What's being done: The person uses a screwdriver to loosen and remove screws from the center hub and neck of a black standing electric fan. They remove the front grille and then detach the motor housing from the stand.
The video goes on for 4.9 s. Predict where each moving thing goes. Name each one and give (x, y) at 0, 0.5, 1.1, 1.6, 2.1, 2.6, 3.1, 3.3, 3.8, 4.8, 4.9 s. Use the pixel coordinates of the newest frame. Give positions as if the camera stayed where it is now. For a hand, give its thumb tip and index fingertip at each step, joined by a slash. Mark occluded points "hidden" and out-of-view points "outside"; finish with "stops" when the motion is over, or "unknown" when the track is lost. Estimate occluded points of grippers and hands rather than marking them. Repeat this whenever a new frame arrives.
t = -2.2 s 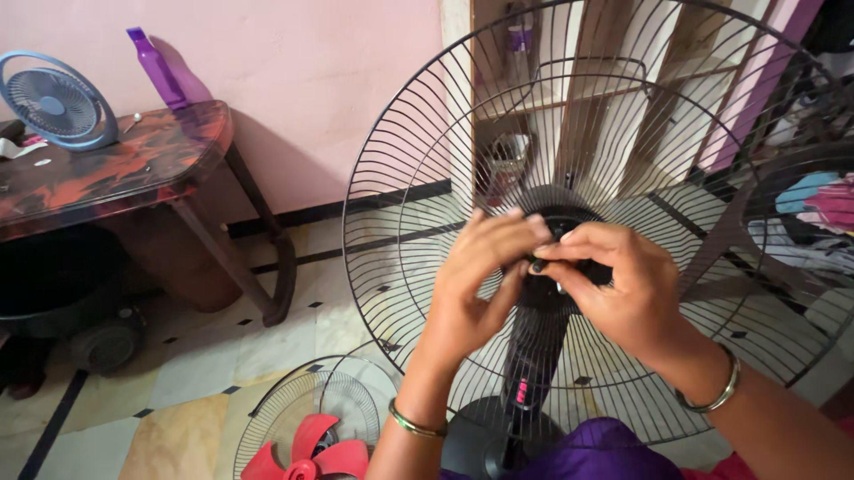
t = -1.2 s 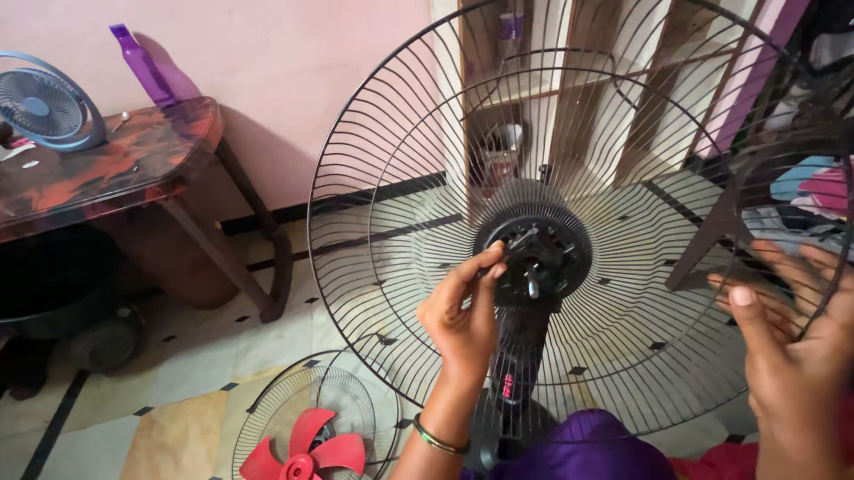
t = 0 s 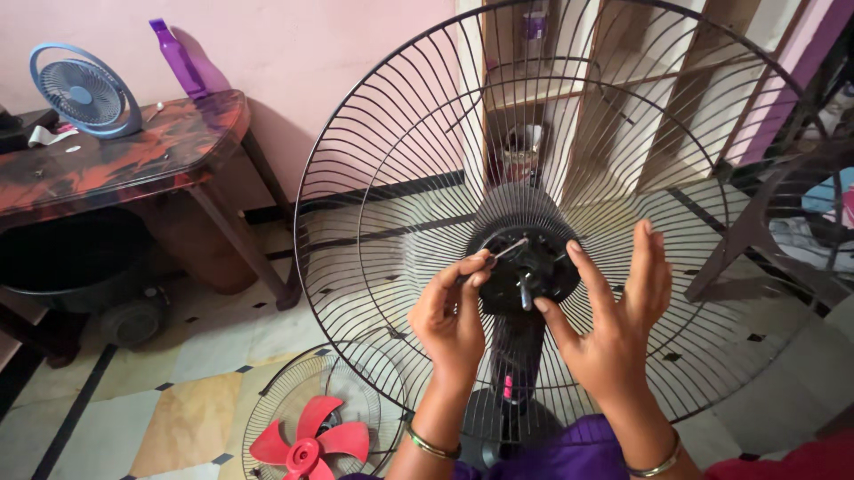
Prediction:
small black-handled screwdriver: (492, 260) (487, 259) (496, 253) (497, 256) (498, 259) (496, 262) (503, 256) (505, 254) (508, 257) (514, 257) (516, 257)
left hand: (476, 271)/(476, 258) (471, 272)/(469, 255) (476, 269)/(485, 251) (482, 269)/(476, 258) (488, 275)/(480, 270) (486, 277)/(477, 267) (499, 279)/(491, 258) (502, 273)/(493, 253) (507, 271)/(492, 265) (516, 265)/(494, 280) (515, 266)/(496, 283)

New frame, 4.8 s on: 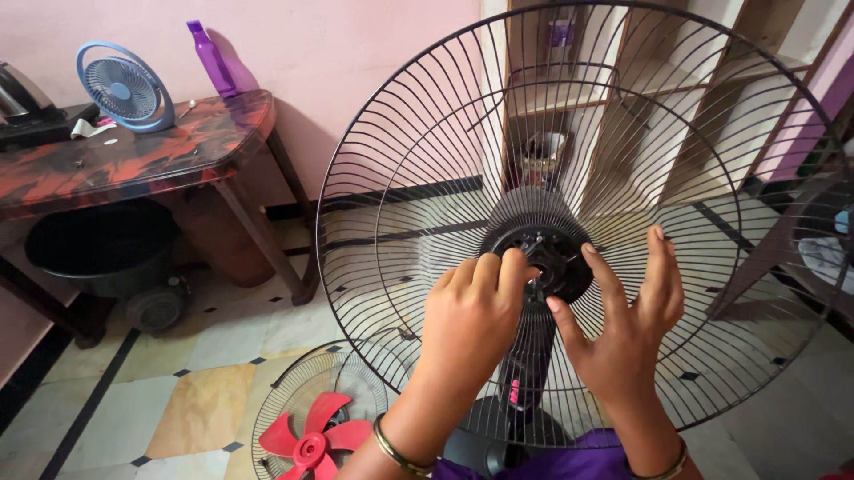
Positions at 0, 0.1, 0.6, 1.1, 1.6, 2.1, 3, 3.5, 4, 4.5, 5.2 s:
small black-handled screwdriver: (530, 257) (531, 258) (538, 249) (537, 244) (518, 253) (519, 252) (506, 238) (519, 249) (521, 245) (518, 250) (509, 238)
left hand: (531, 266)/(508, 280) (530, 267)/(510, 282) (539, 243)/(514, 269) (538, 238)/(511, 266) (512, 264)/(495, 263) (517, 263)/(498, 278) (496, 231)/(491, 242) (513, 265)/(498, 254) (516, 253)/(503, 249) (510, 261)/(498, 249) (493, 260)/(495, 244)

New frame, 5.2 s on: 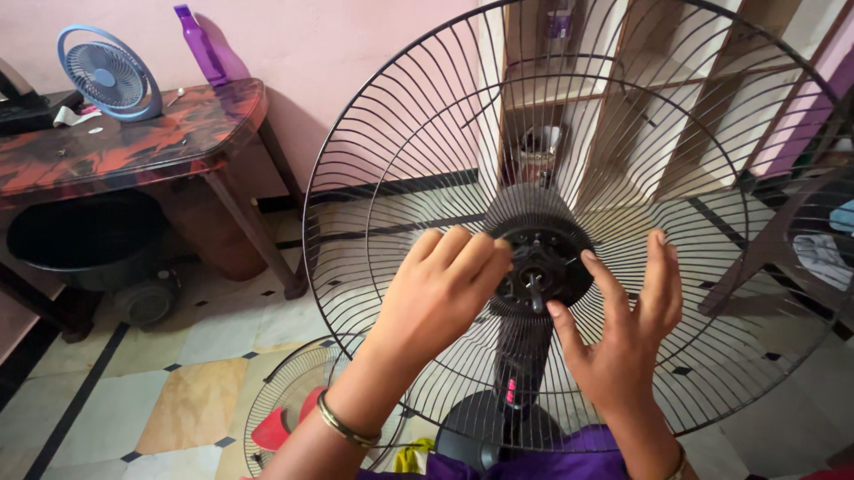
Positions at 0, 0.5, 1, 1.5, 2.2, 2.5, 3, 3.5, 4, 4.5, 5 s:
black pedestal fan: (534, 263) (535, 263) (535, 262) (536, 263) (538, 259) (538, 258) (531, 261) (533, 259) (536, 261) (553, 270) (553, 268)
small black-handled screwdriver: (511, 245) (520, 248) (530, 244) (529, 248) (534, 242) (535, 236) (492, 226) (533, 240) (544, 255) (573, 282) (611, 293)
left hand: (494, 268)/(497, 252) (500, 269)/(509, 244) (516, 280)/(524, 241) (511, 278)/(520, 246) (524, 289)/(528, 251) (513, 275)/(517, 253) (483, 224)/(489, 216) (509, 268)/(522, 242) (535, 291)/(544, 251) (554, 299)/(574, 268) (561, 324)/(534, 215)
right hand: (551, 304)/(590, 255) (553, 305)/(592, 257) (552, 304)/(589, 257) (550, 305)/(590, 257) (552, 303)/(591, 254) (550, 304)/(588, 255) (550, 304)/(588, 255) (550, 304)/(587, 255) (560, 311)/(594, 261) (558, 322)/(584, 291) (620, 305)/(650, 293)

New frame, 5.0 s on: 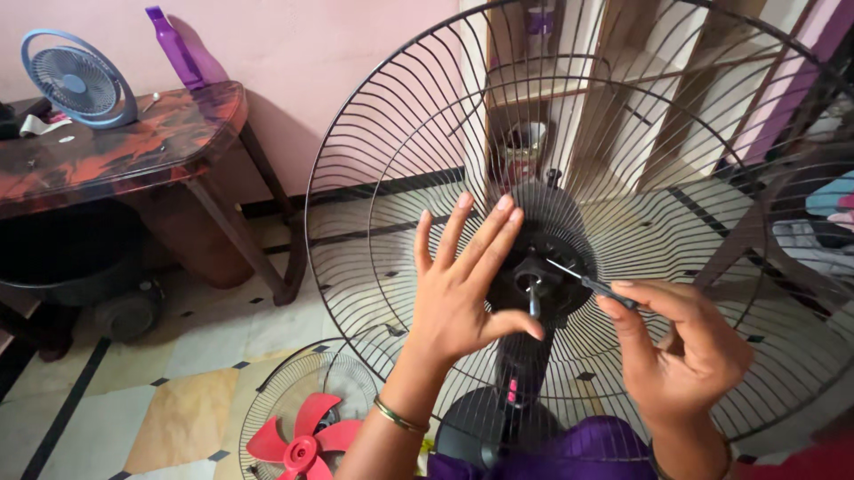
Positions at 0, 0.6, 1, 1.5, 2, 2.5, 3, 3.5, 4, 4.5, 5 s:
black pedestal fan: (536, 264) (539, 256) (542, 258) (542, 257) (539, 259) (538, 260) (539, 260) (556, 265) (544, 270) (496, 274) (511, 281)
small black-handled screwdriver: (595, 285) (584, 270) (590, 264) (594, 265) (592, 272) (587, 271) (584, 276) (653, 288) (720, 300) (545, 365) hidden
left hand: (548, 319)/(515, 212) (559, 291)/(502, 203) (555, 287)/(528, 236) (554, 292)/(538, 252) (550, 289)/(534, 245) (552, 291)/(530, 241) (546, 291)/(520, 227) (524, 302)/(489, 234) (538, 291)/(525, 256) (436, 287)/(424, 254) (539, 429)/(458, 335)
right hand: (604, 297)/(633, 283) (597, 278)/(617, 264) (603, 269)/(625, 259) (606, 272)/(631, 260) (601, 281)/(626, 271) (593, 281)/(620, 269) (596, 287)/(621, 276) outside (783, 267)/(693, 240) (530, 379)/(502, 313) (515, 313)/(489, 237)

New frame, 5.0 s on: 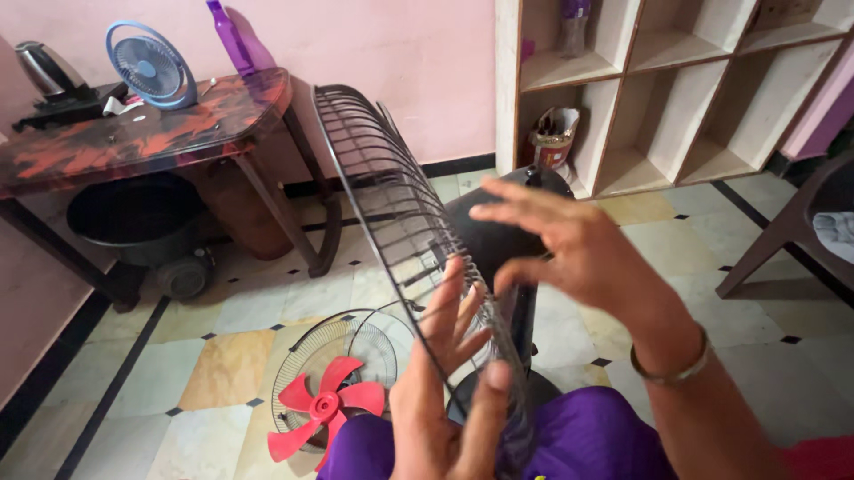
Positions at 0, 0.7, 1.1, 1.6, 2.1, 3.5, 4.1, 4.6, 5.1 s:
black pedestal fan: (491, 247) (489, 236) (506, 243) (486, 217) (471, 189) (426, 192) stops
small black-handled screwdriver: hidden hidden hidden hidden hidden (501, 260) (480, 247) (461, 235) (451, 234)
left hand: (504, 379)/(441, 292) (462, 384)/(441, 339) (408, 299)/(398, 237) (368, 195)/(365, 156) (357, 180)/(319, 155) (474, 267)/(460, 256) stops
right hand: (497, 278)/(481, 208) (566, 194)/(560, 187) (519, 290)/(528, 269) (489, 258)/(506, 235) (474, 226)/(497, 204) (504, 248)/(491, 244) (484, 251)/(487, 242) (468, 243)/(471, 237) (458, 244)/(459, 240)

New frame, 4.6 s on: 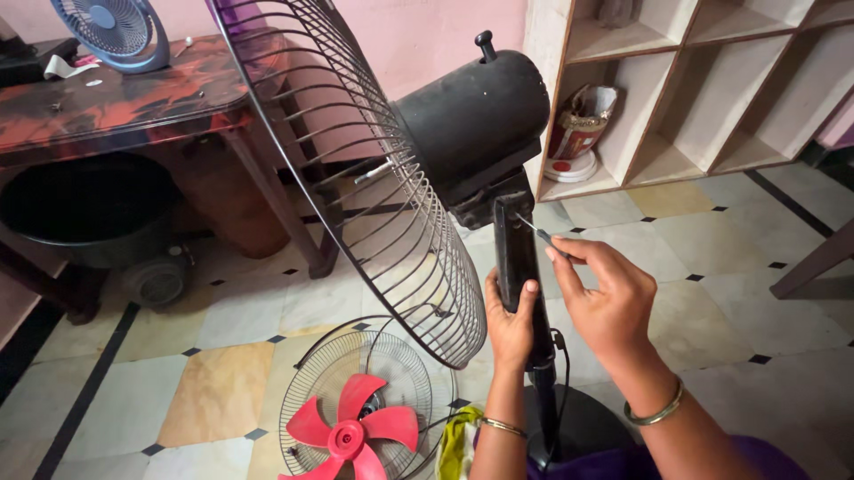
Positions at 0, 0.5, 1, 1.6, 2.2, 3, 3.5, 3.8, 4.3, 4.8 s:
black pedestal fan: (464, 173) (464, 174) (462, 175) (467, 173) (460, 179) (460, 179) (467, 176) (474, 182) (495, 202) (537, 204)
small black-handled screwdriver: (546, 236) (533, 235) (523, 224) (532, 227) (526, 224) (530, 227) (533, 229) (536, 239) (573, 259) (615, 281)
left hand: (532, 281)/(507, 265) (531, 285)/(503, 267) (529, 286)/(496, 269) (536, 286)/(490, 271) (531, 291)/(491, 275) (531, 290)/(491, 275) (540, 290)/(497, 273) (545, 299)/(493, 275) (561, 285)/(544, 256) (587, 275)/(600, 252)
right hand: (556, 249)/(564, 240) (546, 251)/(550, 244) (548, 248)/(549, 239) (539, 237)/(551, 239) (554, 241)/(562, 243) (529, 244)/(534, 236) (537, 245)/(541, 229) (537, 253)/(547, 242) (570, 269)/(574, 269) (603, 293)/(621, 277)

